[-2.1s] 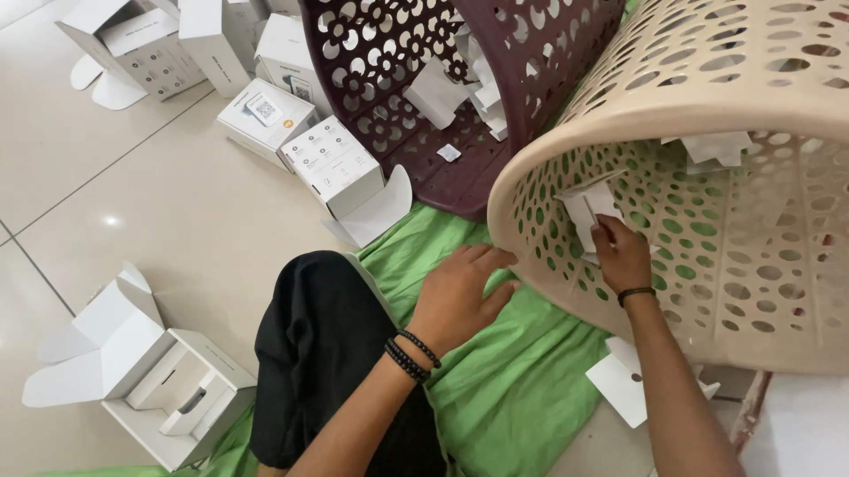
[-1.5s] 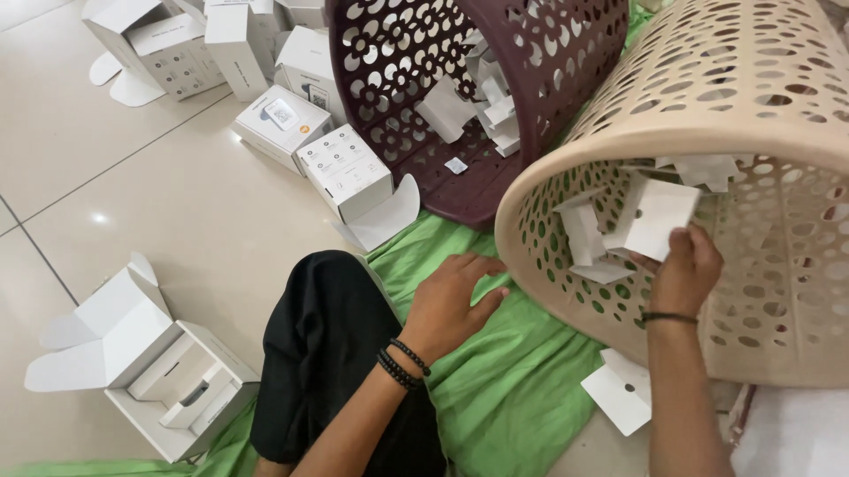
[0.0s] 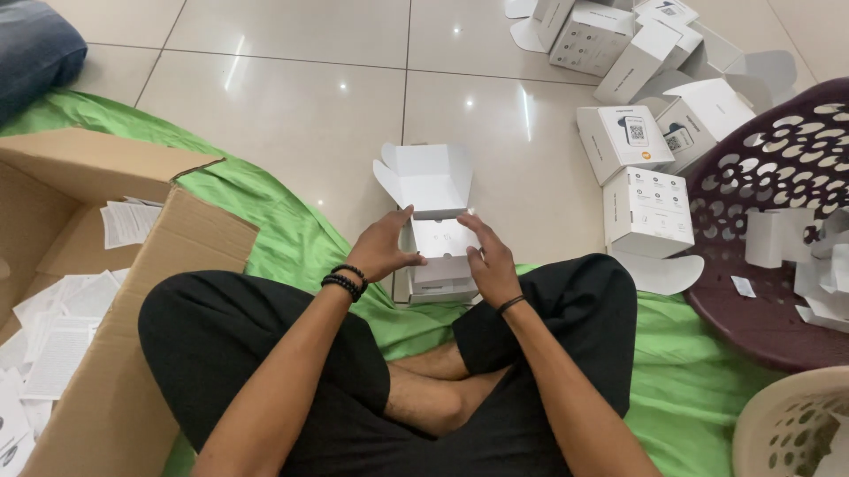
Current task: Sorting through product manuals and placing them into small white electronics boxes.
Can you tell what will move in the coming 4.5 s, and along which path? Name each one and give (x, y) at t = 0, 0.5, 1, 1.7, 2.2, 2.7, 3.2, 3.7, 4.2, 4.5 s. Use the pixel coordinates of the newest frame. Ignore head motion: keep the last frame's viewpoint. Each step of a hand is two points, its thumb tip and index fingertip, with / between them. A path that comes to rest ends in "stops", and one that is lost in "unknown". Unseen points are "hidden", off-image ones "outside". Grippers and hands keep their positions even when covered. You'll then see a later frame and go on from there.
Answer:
white electronics box: (439, 272) (439, 272) (436, 272) (434, 257) (433, 236) (430, 236) (446, 216) (448, 220) (445, 228) (438, 222)
left hand: (425, 263)/(408, 204) (429, 257)/(411, 197) (424, 269)/(406, 215) (408, 186)/(353, 163) (356, 160)/(394, 174) (419, 225)/(415, 213) (412, 210)/(412, 186) (418, 208)/(408, 184) (424, 215)/(415, 196) (420, 223)/(403, 194)
right hand: (473, 248)/(463, 216) (488, 245)/(467, 213) (464, 269)/(472, 223) (461, 208)/(480, 193) (524, 168)/(480, 172) (449, 239)/(452, 215) (495, 205)/(492, 183) (486, 211)/(495, 179) (496, 209)/(495, 192) (465, 222)/(477, 187)

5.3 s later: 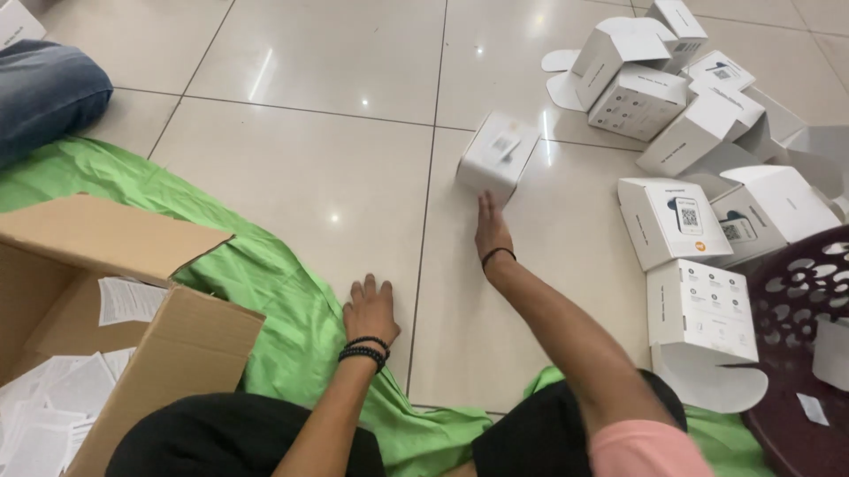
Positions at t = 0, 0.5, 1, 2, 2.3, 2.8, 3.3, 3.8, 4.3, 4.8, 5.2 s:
white electronics box: (497, 156) hidden hidden hidden hidden outside outside outside outside hidden hidden
white electronics box: (610, 60) (610, 60) (610, 60) (635, 103) (637, 171) (524, 203) (422, 246) (476, 328) (481, 387) stops
white electronics box: (638, 102) (638, 102) (638, 102) (638, 102) (694, 203) (555, 265) (604, 323) (616, 322) stops
small stack of white manuals: hidden hidden hidden hidden hidden hidden hidden hidden hidden (116, 435) (28, 413)
left hand: (389, 327)/(386, 285) (410, 317)/(405, 294) (562, 249)/(552, 233) (624, 138)/(607, 93) (616, 223)/(604, 172) (520, 250)/(478, 194) (381, 258)/(378, 254) (462, 376)/(461, 372) (180, 445)/(177, 418) outside/(99, 426) (8, 457)/(36, 439)
right hand: (488, 243)/(468, 213) (490, 303)/(480, 273) (541, 315)/(544, 286) (506, 333)/(501, 308) (518, 325)/(516, 297) (528, 310)/(535, 296) (558, 319)/(545, 286) (475, 372)/(471, 331) (437, 421)/(425, 368) outside (73, 444)/(74, 405)

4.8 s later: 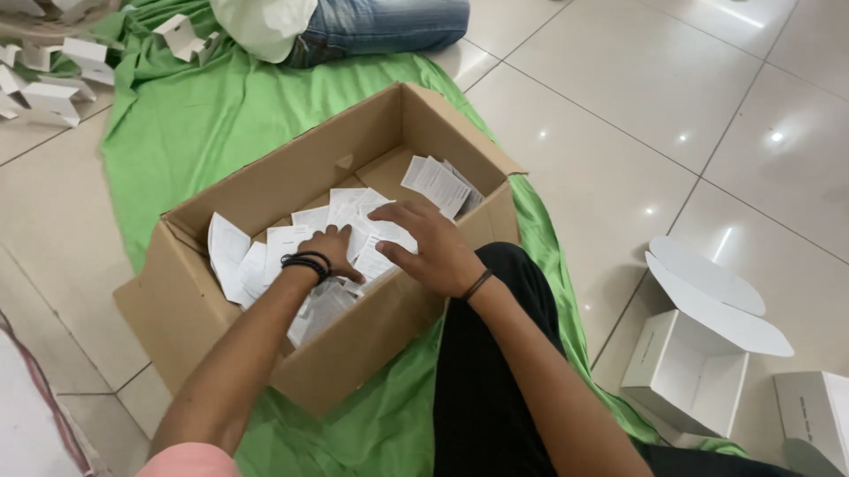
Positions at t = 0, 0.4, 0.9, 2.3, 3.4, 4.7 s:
small stack of white manuals: (356, 242) (359, 188) (419, 193) (395, 214) (396, 182) (411, 204)
left hand: (359, 283)/(346, 231) (339, 206)/(347, 208) (381, 291)/(396, 248) (376, 211)/(382, 199) (378, 176)/(385, 172) (361, 201)/(356, 190)
right hand: (381, 251)/(372, 217) (399, 217)/(402, 196) (423, 204)/(425, 204) (407, 208)/(401, 209) (433, 194)/(420, 187) (408, 215)/(405, 212)

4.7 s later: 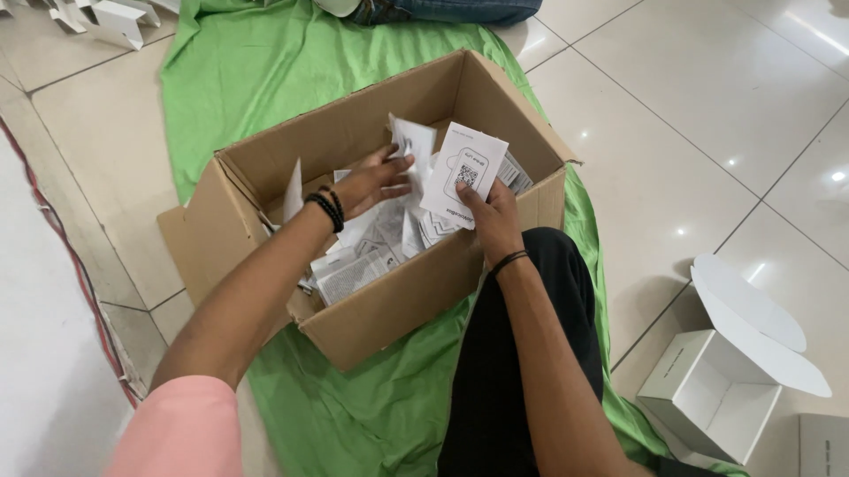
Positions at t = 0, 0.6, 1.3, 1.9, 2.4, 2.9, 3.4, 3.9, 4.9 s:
white electronics box: (711, 395) (711, 395) (711, 395) (711, 395) (697, 363) (776, 403) outside outside (759, 399)
small stack of white manuals: (464, 175) (463, 174) (461, 170) (721, 279) (677, 343) (743, 392) (743, 392) (743, 392) hidden
folded white cardboard insert: hidden hidden hidden outside outside outside outside outside (754, 386)
left hand: (409, 164)/(403, 152) (300, 203)/(297, 200) (314, 233)/(311, 235) (706, 255)/(695, 253) (674, 337)/(662, 312) (780, 394)/(791, 372) outside outside (746, 356)/(762, 346)
right hand: (459, 186)/(456, 183) (460, 185)/(456, 179) (460, 184)/(458, 179) (704, 282)/(698, 263) (681, 344)/(706, 338) (806, 432)/(840, 418) outside outside (709, 418)/(710, 388)

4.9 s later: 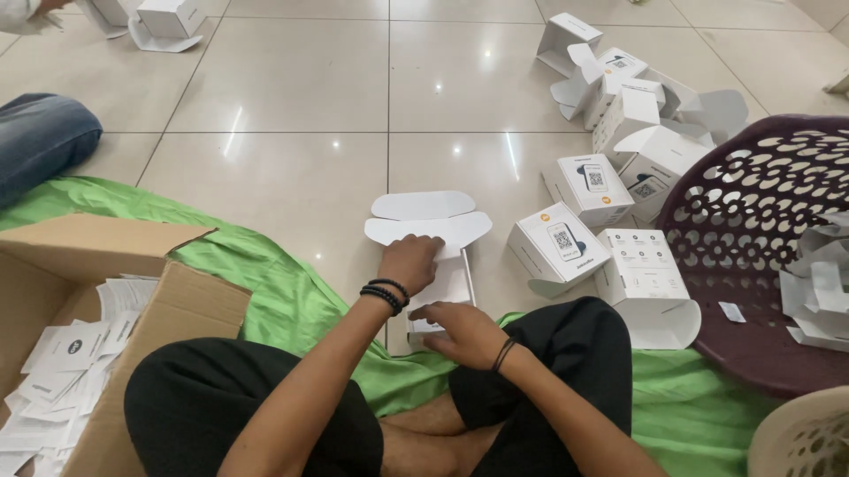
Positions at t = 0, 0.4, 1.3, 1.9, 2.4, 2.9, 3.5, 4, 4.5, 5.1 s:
folded white cardboard insert: (442, 281) (442, 291) (461, 294) (461, 294) hidden hidden hidden hidden hidden hidden
white cardboard insert with hole: outside outside outside (536, 249) (446, 262) (436, 282) (431, 284) (430, 276) (439, 268) (438, 273)
left hand: (434, 260)/(437, 243) (441, 268)/(449, 259) (741, 443)/(741, 419) (504, 265)/(485, 214) (430, 275)/(410, 226) (419, 286)/(412, 242) (416, 281)/(408, 246) (417, 269)/(409, 245) (427, 287)/(420, 272) (391, 193)/(402, 203)
right hand: (424, 341)/(413, 317) (458, 353)/(445, 323) outside (598, 285)/(610, 276) (470, 268)/(484, 244) (457, 293)/(472, 260) (433, 296)/(442, 255) (431, 307)/(439, 260) (461, 304)/(472, 245) (510, 191)/(477, 206)

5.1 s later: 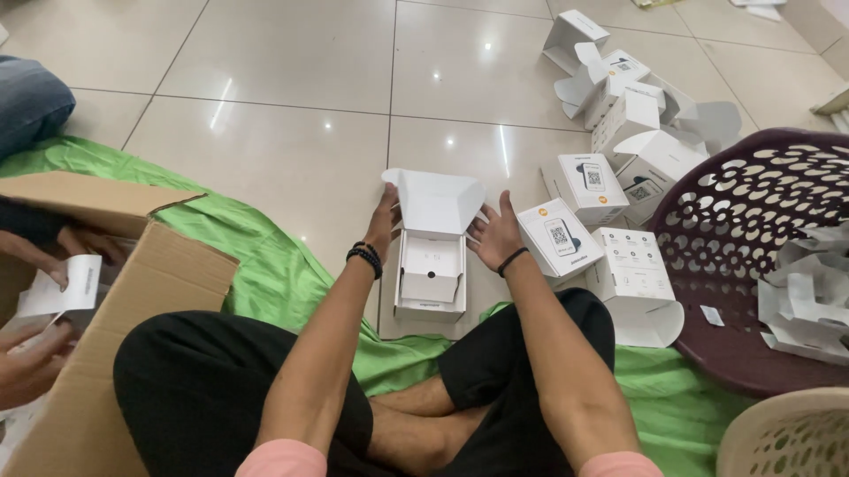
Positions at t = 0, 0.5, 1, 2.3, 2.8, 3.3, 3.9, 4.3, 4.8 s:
white electronics box: (431, 272) (437, 276) (434, 276) (431, 255) (425, 254) (439, 244) (441, 250) stops
left hand: (390, 185)/(399, 196) (364, 213)/(397, 222) (363, 216)/(389, 223) (414, 255)/(409, 237) (404, 267)/(399, 253) (398, 219)/(402, 207) (408, 231)/(403, 221) stops
right hand: (507, 190)/(473, 203) (523, 218)/(480, 224) (531, 226)/(491, 226) (453, 261)/(463, 234) (453, 272)/(457, 246) (491, 233)/(483, 214) stops

